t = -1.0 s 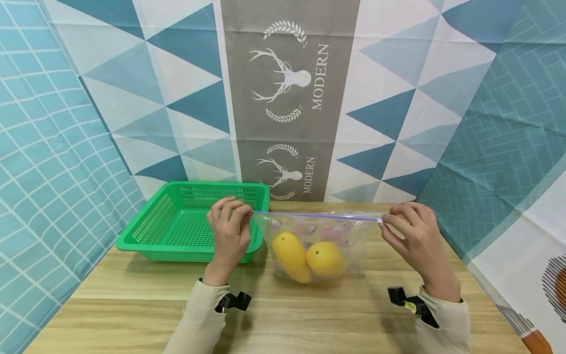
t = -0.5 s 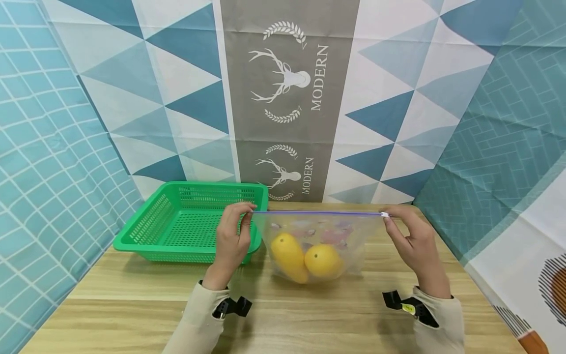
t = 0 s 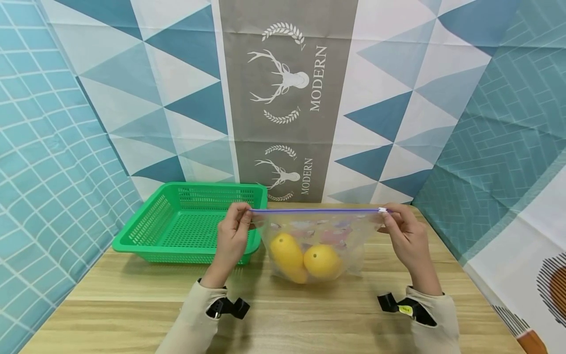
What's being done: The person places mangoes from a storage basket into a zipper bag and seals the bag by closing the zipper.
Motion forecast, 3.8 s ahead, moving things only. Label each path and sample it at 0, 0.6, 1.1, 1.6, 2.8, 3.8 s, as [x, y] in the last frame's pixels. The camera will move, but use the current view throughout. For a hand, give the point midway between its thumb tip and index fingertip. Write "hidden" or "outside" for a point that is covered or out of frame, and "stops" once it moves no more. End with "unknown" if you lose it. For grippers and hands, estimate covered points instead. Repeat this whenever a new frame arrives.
clear zipper bag with two mangoes: [315, 246] [316, 259] [315, 261] [313, 260] stops
right hand: [381, 213] [381, 214] [372, 211] [365, 210] [355, 219] [355, 219]

